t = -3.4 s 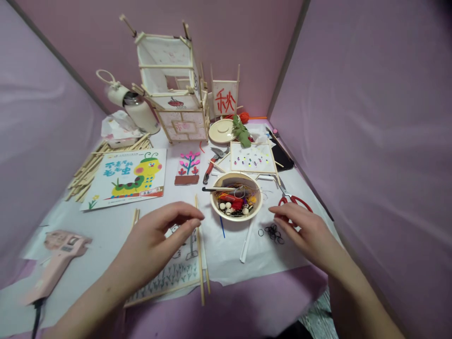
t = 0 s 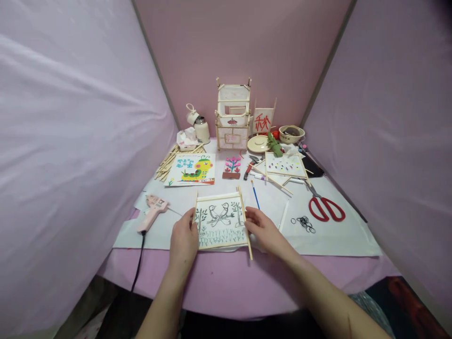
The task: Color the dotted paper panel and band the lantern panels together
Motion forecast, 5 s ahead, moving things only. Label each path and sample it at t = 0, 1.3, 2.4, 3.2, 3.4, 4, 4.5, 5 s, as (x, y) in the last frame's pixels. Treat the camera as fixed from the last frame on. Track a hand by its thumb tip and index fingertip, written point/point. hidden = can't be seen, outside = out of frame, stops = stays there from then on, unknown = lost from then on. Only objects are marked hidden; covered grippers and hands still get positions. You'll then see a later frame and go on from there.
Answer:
stick-framed bird drawing panel: (220, 221) hidden (221, 208) (238, 190) (239, 185) (256, 172) (232, 183) (230, 184)
stick-framed panda drawing panel: hidden (231, 182) (203, 166) (202, 170) (200, 164) (195, 170) (196, 190) (195, 191)
right hand: (245, 222)/(242, 208) (256, 180)/(252, 178) (253, 188)/(245, 171) (255, 174)/(254, 171) (258, 168)/(258, 165) (287, 150)/(282, 147) (248, 159)/(245, 159) (246, 158)/(244, 159)

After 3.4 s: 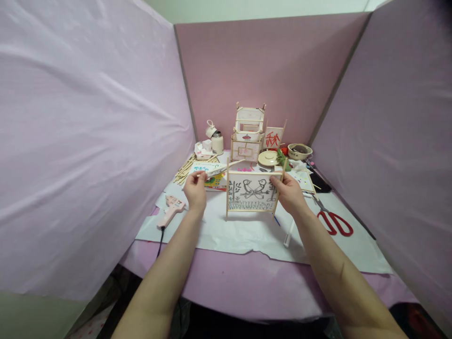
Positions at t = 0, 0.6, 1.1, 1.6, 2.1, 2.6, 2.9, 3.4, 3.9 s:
stick-framed bird drawing panel: (252, 192) (269, 182) (246, 189) (243, 190) (248, 189) (252, 186) (259, 187) stops
stick-framed panda drawing panel: (220, 170) (221, 173) (221, 189) (220, 191) (225, 191) (232, 187) (238, 189) (237, 195) (239, 195)
left hand: (205, 172)/(204, 172) (226, 147)/(233, 147) (226, 169)/(234, 168) (225, 173)/(233, 170) (233, 176)/(238, 175) (237, 174)/(239, 174) (247, 173)/(250, 173) (248, 175)/(252, 176) (250, 175)/(255, 175)
right hand: (272, 177)/(271, 175) (297, 163)/(293, 160) (262, 169)/(259, 169) (261, 168)/(258, 169) (264, 168)/(261, 169) (286, 191)/(283, 187) (256, 221)/(256, 218) (247, 218)/(246, 219) (253, 222)/(251, 220)

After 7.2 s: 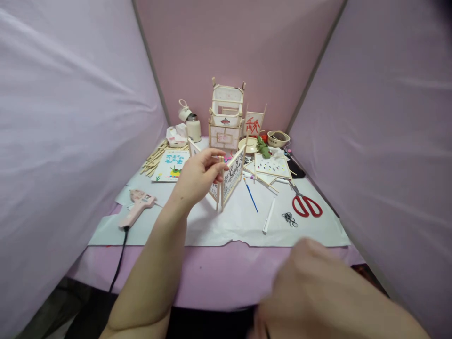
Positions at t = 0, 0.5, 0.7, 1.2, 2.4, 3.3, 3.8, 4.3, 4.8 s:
stick-framed bird drawing panel: (232, 176) (225, 184) (223, 185) (223, 188) (225, 186) (226, 192) (230, 177) (233, 175) (233, 173)
stick-framed panda drawing panel: (211, 188) (191, 160) (188, 161) (190, 163) (186, 167) (181, 170) (182, 170) (184, 168) (187, 167)
left hand: (225, 165)/(227, 157) (219, 172)/(219, 156) (220, 174)/(212, 148) (215, 179)/(225, 166) (223, 166)/(221, 174) (215, 174)/(223, 164) (223, 176)/(222, 164) (224, 179)/(217, 164) (223, 177)/(218, 164)
right hand: (259, 319)/(253, 326) (220, 167)/(225, 154) (219, 172)/(221, 161) (217, 178)/(239, 179) (233, 163)/(233, 147) (218, 173)/(220, 170) (253, 174)/(251, 172) (243, 187)/(241, 186) (275, 174)/(280, 165)

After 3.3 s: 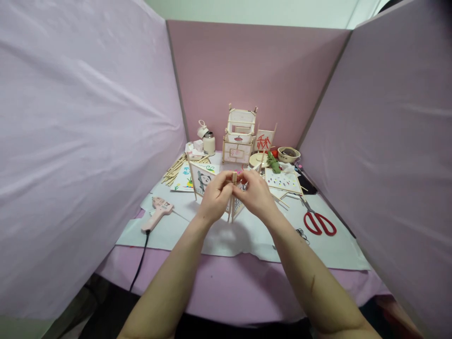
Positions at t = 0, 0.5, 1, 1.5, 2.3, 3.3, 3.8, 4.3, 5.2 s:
stick-framed bird drawing panel: (240, 203) (245, 189) (247, 188) (247, 186) (248, 184) (247, 186) (244, 186) stops
stick-framed panda drawing panel: (203, 182) (204, 182) (206, 180) (208, 179) (208, 177) (215, 181) (212, 184) stops
small yellow box: hidden hidden (290, 178) (284, 182) (299, 178) (362, 251) (363, 244) (363, 237) (327, 208)
black rubber band: (234, 184) (234, 183) (235, 181) (235, 180) (234, 180) (232, 179) (230, 180) (225, 178) (224, 178)
left hand: (232, 186)/(239, 178) (238, 188)/(238, 178) (239, 191)/(234, 178) (238, 189)/(234, 178) (238, 191)/(234, 177) (237, 204)/(225, 192) (235, 219)/(229, 223) (231, 215)/(228, 222) (233, 215)/(228, 222)
right hand: (234, 185)/(236, 183) (265, 188)/(263, 186) (255, 200)/(253, 198) (287, 189)/(291, 180) (301, 181)/(296, 180) (365, 261)/(355, 247) unknown

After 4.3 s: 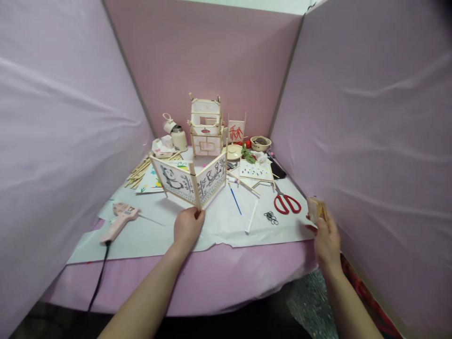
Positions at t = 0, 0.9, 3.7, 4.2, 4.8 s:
small yellow box: (317, 211) (289, 192) stops
right hand: (319, 219)/(319, 208) (291, 212)/(290, 210) unknown

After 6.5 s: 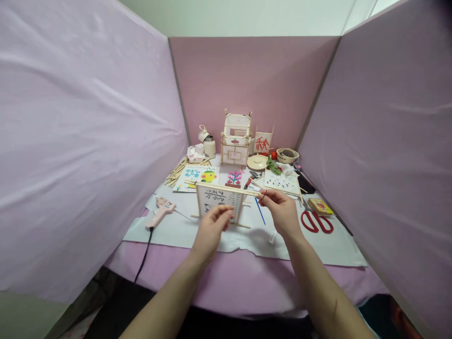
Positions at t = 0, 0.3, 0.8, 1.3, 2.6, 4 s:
stick-framed bird drawing panel: (226, 188) (220, 189) (223, 185) (226, 185) (229, 198) (232, 197)
stick-framed panda drawing panel: (220, 202) (218, 206) (218, 205) (224, 206) (226, 209) (228, 204)
black rubber band: (196, 184) (192, 187) (190, 192) (196, 199) (202, 206) (205, 202)
black rubber band: (263, 196) (262, 197) (264, 205) (271, 203) (273, 204) (270, 195)
left hand: (232, 210)/(231, 206) (188, 185)/(194, 189) (185, 183)/(201, 184) (182, 194)/(204, 186) (195, 205)/(196, 205) (202, 200)/(205, 195)
right hand: (260, 196)/(260, 193) (258, 197)/(258, 193) (260, 207)/(261, 202) (267, 203)/(269, 198) (270, 203)/(272, 199) (268, 194)/(269, 191)

